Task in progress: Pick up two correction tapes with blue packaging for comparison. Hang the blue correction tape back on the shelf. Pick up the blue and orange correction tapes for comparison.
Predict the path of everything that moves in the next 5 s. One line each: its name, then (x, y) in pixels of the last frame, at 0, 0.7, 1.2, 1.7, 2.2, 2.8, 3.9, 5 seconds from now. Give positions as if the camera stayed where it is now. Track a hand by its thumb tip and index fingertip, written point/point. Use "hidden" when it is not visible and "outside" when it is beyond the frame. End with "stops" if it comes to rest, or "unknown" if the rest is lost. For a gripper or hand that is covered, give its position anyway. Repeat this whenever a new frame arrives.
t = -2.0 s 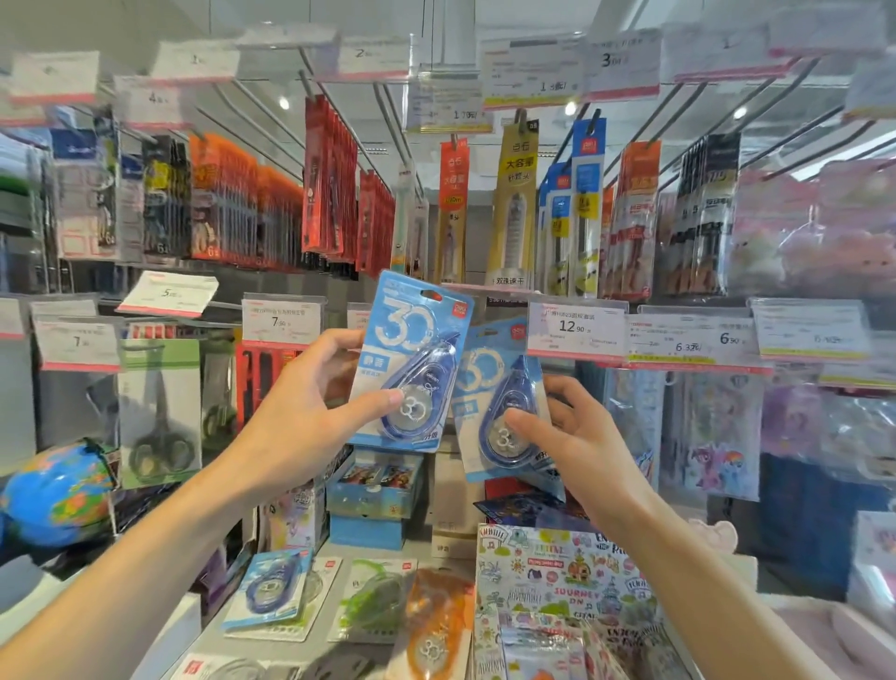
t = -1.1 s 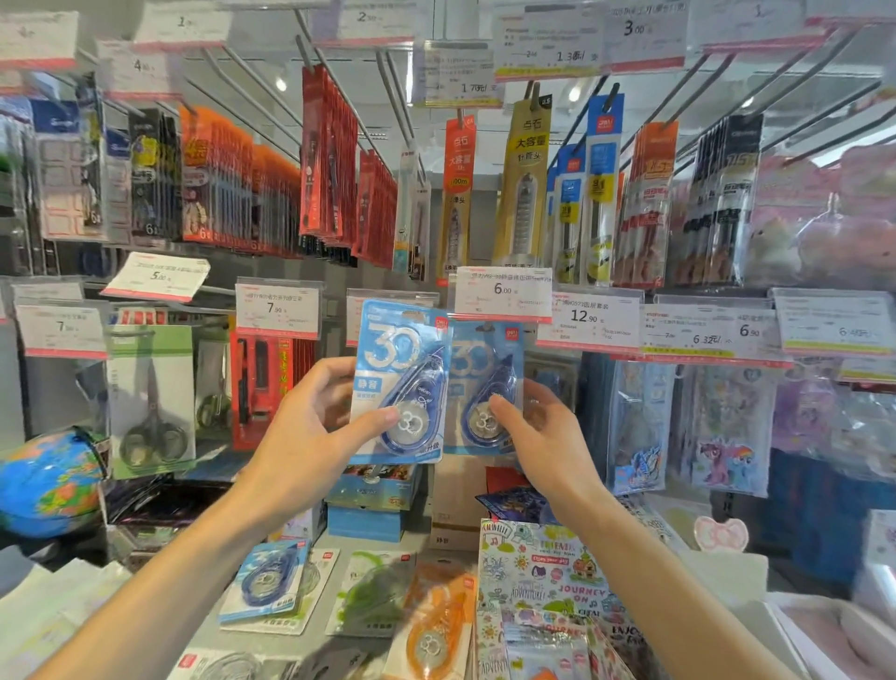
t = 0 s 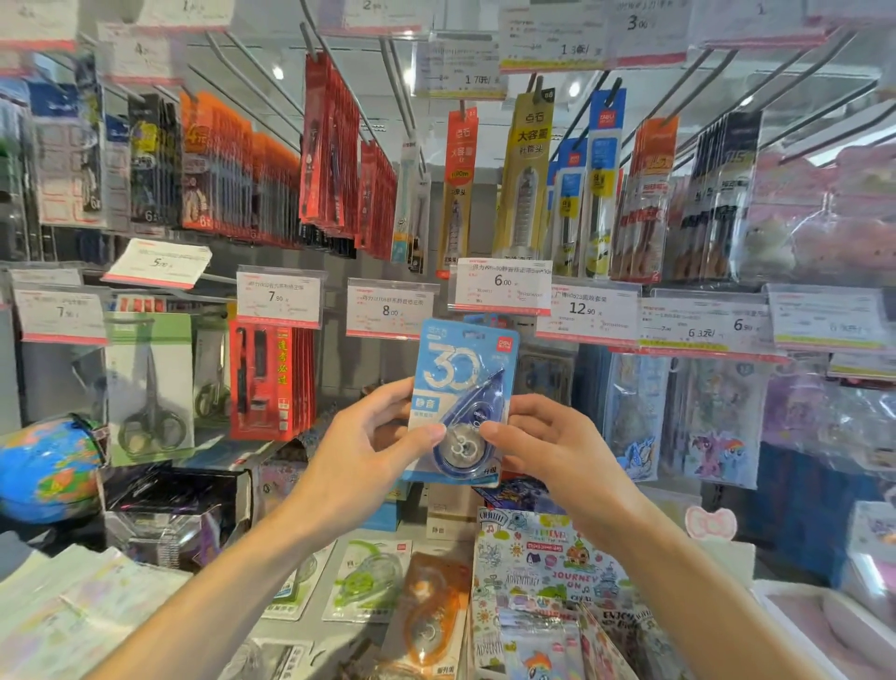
blue correction tape pack: (461, 402) (519, 401) (487, 374) (483, 386) (481, 378) (476, 368) stops
left hand: (439, 425)/(443, 378) (462, 291)/(475, 259) (456, 281)/(471, 256) (423, 317)/(434, 284) (449, 400)/(443, 349) (453, 387)/(441, 346) (421, 394)/(419, 387) (181, 501)/(178, 487)
right hand: (487, 427)/(487, 416) (547, 423)/(545, 406) (513, 391)/(516, 378) (506, 396)/(516, 377) (498, 399)/(527, 346) (483, 387)/(510, 347) (538, 410)/(533, 409) (379, 514)/(370, 518)

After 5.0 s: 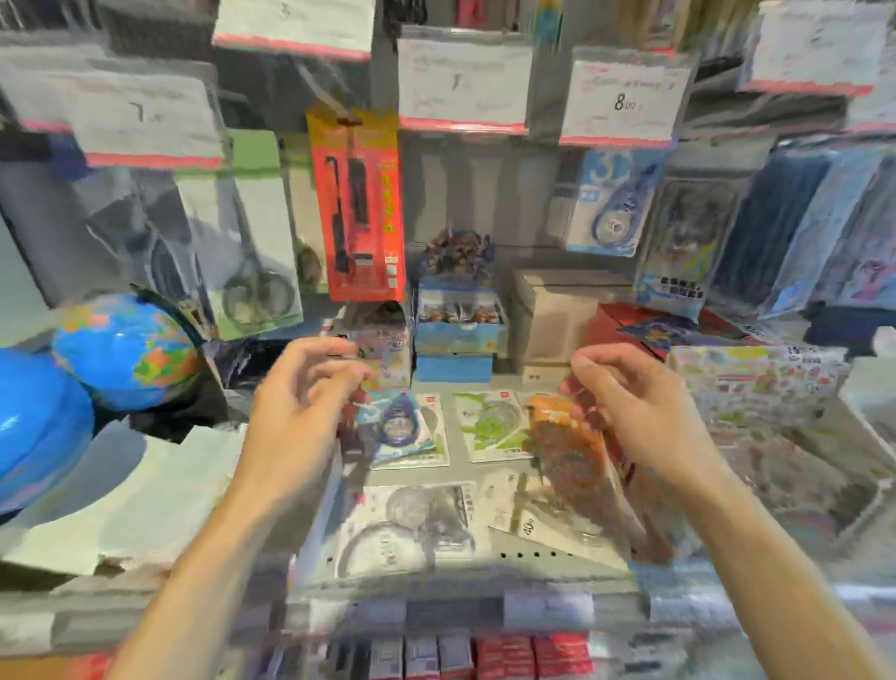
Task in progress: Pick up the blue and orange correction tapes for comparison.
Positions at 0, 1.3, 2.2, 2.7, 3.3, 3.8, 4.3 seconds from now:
blue correction tape pack: (393, 428) (411, 399) (383, 360) (386, 373) (392, 382) (371, 373) (442, 343)
orange correction tape pack: (571, 456) (571, 456) (557, 445) (506, 444) (505, 450) (500, 394) (575, 357)
left hand: (354, 369)/(355, 354) (343, 385)/(342, 373) (373, 382)/(357, 345) (377, 398)/(362, 362) (384, 406)/(367, 371) (362, 404)/(338, 369) (429, 381)/(402, 342)
right hand: (578, 363)/(572, 368) (425, 404)/(437, 389) (536, 412)/(547, 399) (494, 451)/(507, 408) (486, 446)/(527, 426) (490, 398)/(500, 382) (580, 362)/(590, 334)

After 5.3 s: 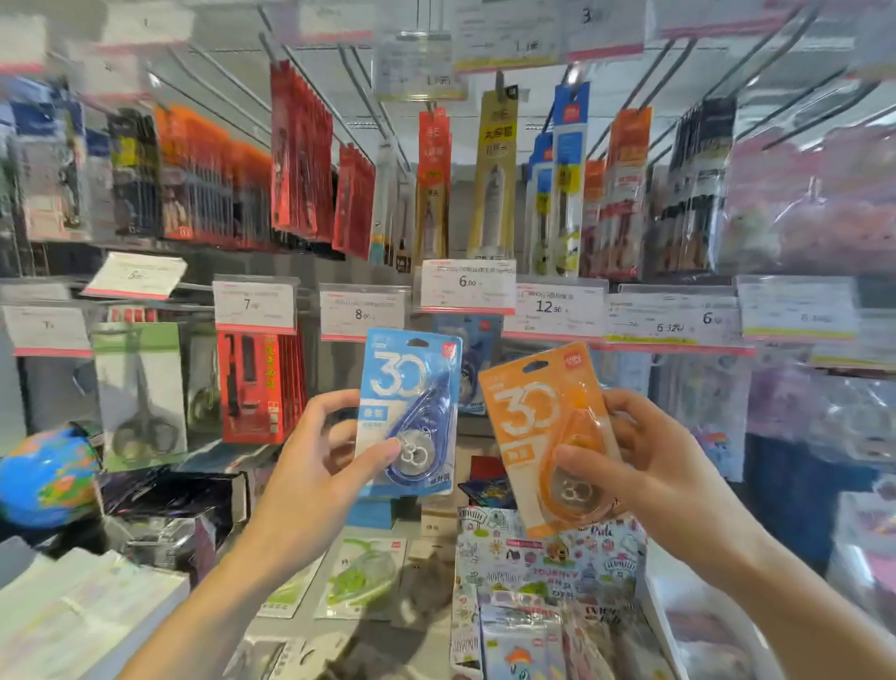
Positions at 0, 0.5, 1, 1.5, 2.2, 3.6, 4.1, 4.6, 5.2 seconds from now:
blue correction tape pack: (409, 412) (391, 371) (428, 387) (447, 379) (439, 376) (451, 358) (451, 358) (451, 358) hidden
orange correction tape pack: (554, 439) (535, 388) (531, 347) (529, 351) (502, 385) (512, 439) (521, 427) (458, 400) (461, 379)
6.00 flip-up price tag: (468, 285) (469, 281) (456, 263) (451, 270) (468, 278) (469, 285) (470, 282) stops
left hand: (392, 446)/(373, 404) (377, 406)/(357, 363) (408, 421)/(394, 376) (434, 409)/(419, 369) (442, 396)/(424, 362) (390, 394)/(390, 382) (413, 303)/(427, 279) (418, 290)/(430, 272) (418, 292)/(430, 274)
right hand: (559, 454)/(568, 414) (539, 382)/(554, 355) (538, 344)/(551, 322) (535, 348)/(548, 323) (515, 395)/(525, 361) (525, 444)/(531, 410) (529, 432)/(536, 396) (463, 406)/(477, 376) (467, 378)/(481, 353)

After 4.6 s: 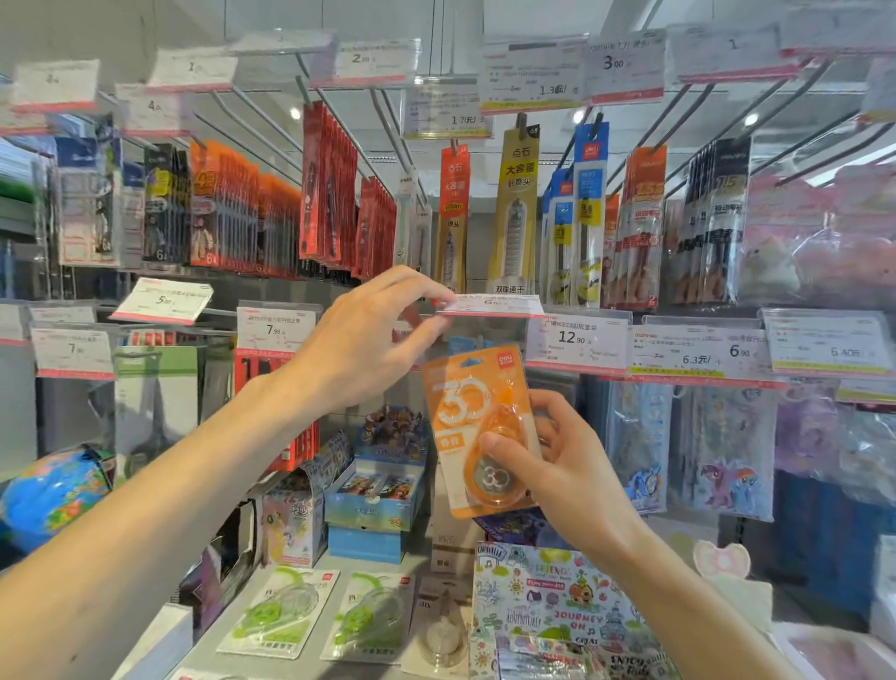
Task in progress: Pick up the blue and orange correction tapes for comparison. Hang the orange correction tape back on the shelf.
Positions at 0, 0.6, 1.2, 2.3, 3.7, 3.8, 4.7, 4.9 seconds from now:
orange correction tape pack: (483, 430) (486, 409) (484, 416) (475, 396) stops
left hand: (442, 319)/(453, 301) (442, 321)/(453, 303) (433, 386)/(429, 366) (444, 404)/(439, 368) (373, 518)/(372, 502) (351, 550)/(348, 534) (181, 580)/(185, 562) (206, 619)/(216, 599)
right hand: (487, 437)/(500, 406) (490, 408)/(503, 383) (491, 410)/(506, 383) (485, 407)/(497, 378) (561, 518)/(552, 522) (560, 549)/(550, 550) (351, 555)/(346, 552) (341, 621)/(338, 620)

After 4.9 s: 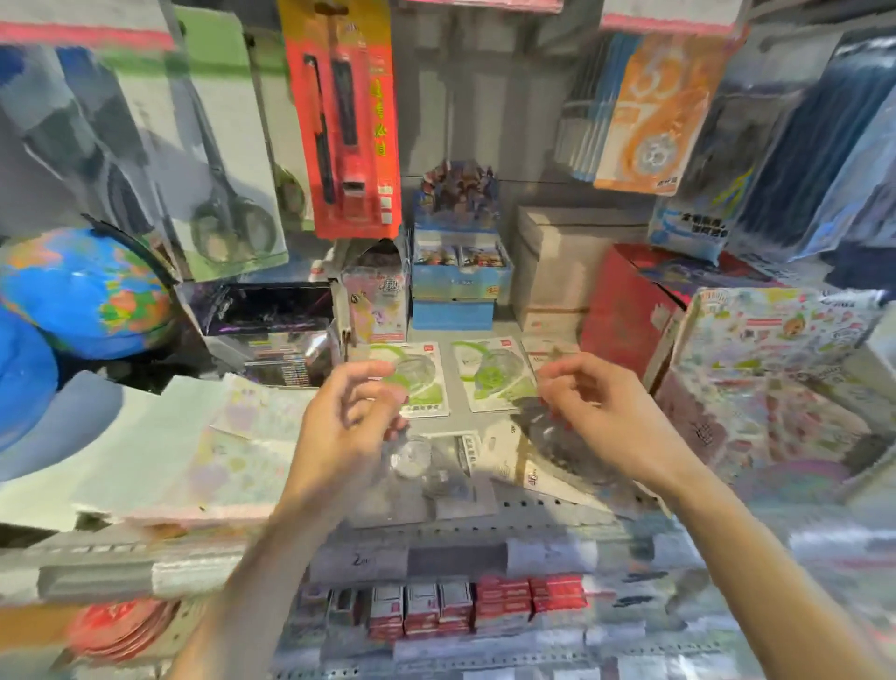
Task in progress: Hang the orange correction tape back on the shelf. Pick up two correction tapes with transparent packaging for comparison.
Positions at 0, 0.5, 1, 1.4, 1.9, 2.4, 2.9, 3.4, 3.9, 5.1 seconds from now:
clear 40m correction tape pack: (550, 456) (545, 461) (493, 395) (484, 397) (464, 380) (448, 385) (454, 378) (426, 357) (436, 304) (578, 143)
clear 40m correction tape pack: (550, 356) (550, 356) (550, 356) (550, 356) (550, 356) (556, 372) (507, 356) (488, 336) (557, 290) (775, 136)
8.00 flip-up price tag: (672, 14) (672, 14) (672, 14) (672, 14) (672, 14) (672, 14) (672, 14) (672, 14) (672, 14) outside
left hand: (398, 395)/(397, 376) (434, 415)/(438, 399) (441, 380)/(474, 375) (451, 373)/(475, 364) (472, 397)/(451, 351) (449, 398)/(438, 356) (457, 383)/(443, 347) (431, 367)/(417, 328) (429, 322)/(409, 265) (632, 172)/(608, 66)
right hand: (544, 380)/(537, 379) (549, 470)/(544, 440) (491, 393)/(502, 367) (505, 377)/(494, 367) (533, 363)/(530, 359) (550, 388)/(564, 358) (508, 378)/(519, 334) (480, 369)/(503, 319) (566, 326)/(581, 287) (813, 159)/(818, 102)

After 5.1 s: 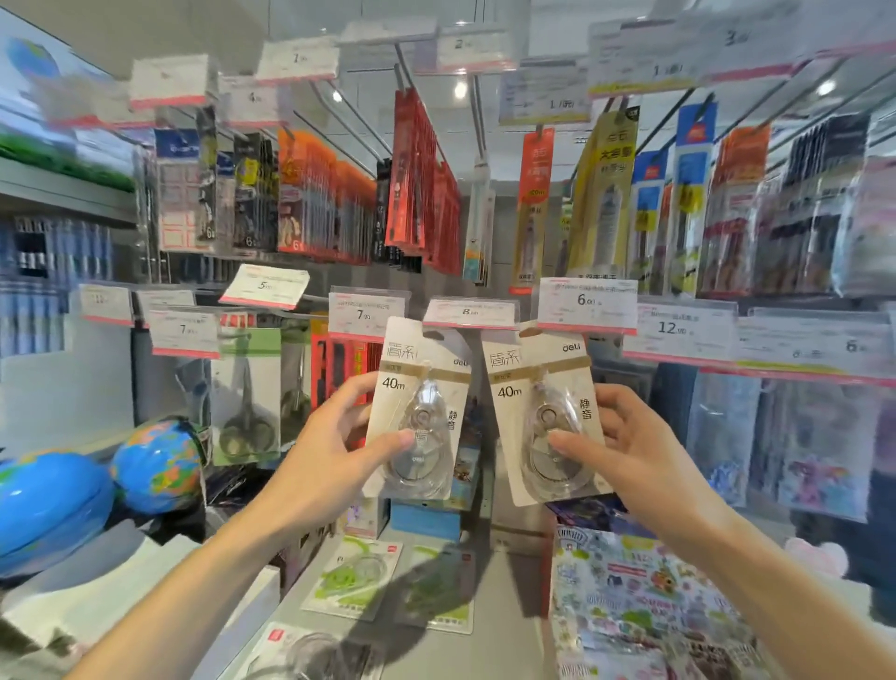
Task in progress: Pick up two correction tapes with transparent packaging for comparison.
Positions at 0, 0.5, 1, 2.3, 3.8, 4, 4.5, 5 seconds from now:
clear 40m correction tape pack: (419, 409) (406, 376) (404, 373) (397, 401) (522, 434) (526, 437) (486, 405) (474, 393)
clear 40m correction tape pack: (546, 416) (516, 412) (492, 396) (475, 396) (466, 393) (466, 393) hidden hidden
8.00 flip-up price tag: (470, 313) (473, 296) (475, 294) (474, 329) (474, 329) (473, 327) (474, 303) (474, 307)
left hand: (412, 436)/(401, 380) (396, 403)/(391, 349) (396, 403)/(389, 351) (393, 426)/(381, 378) (437, 365)/(439, 317) (439, 354)/(448, 311) (438, 303)/(444, 285) (435, 308)/(441, 292)
right hand: (554, 436)/(566, 399) (524, 432)/(539, 402) (493, 406)/(519, 382) (475, 390)/(501, 375) (540, 440)/(535, 423) (543, 446)/(539, 428) (504, 410)/(507, 397) (492, 399)/(491, 382)

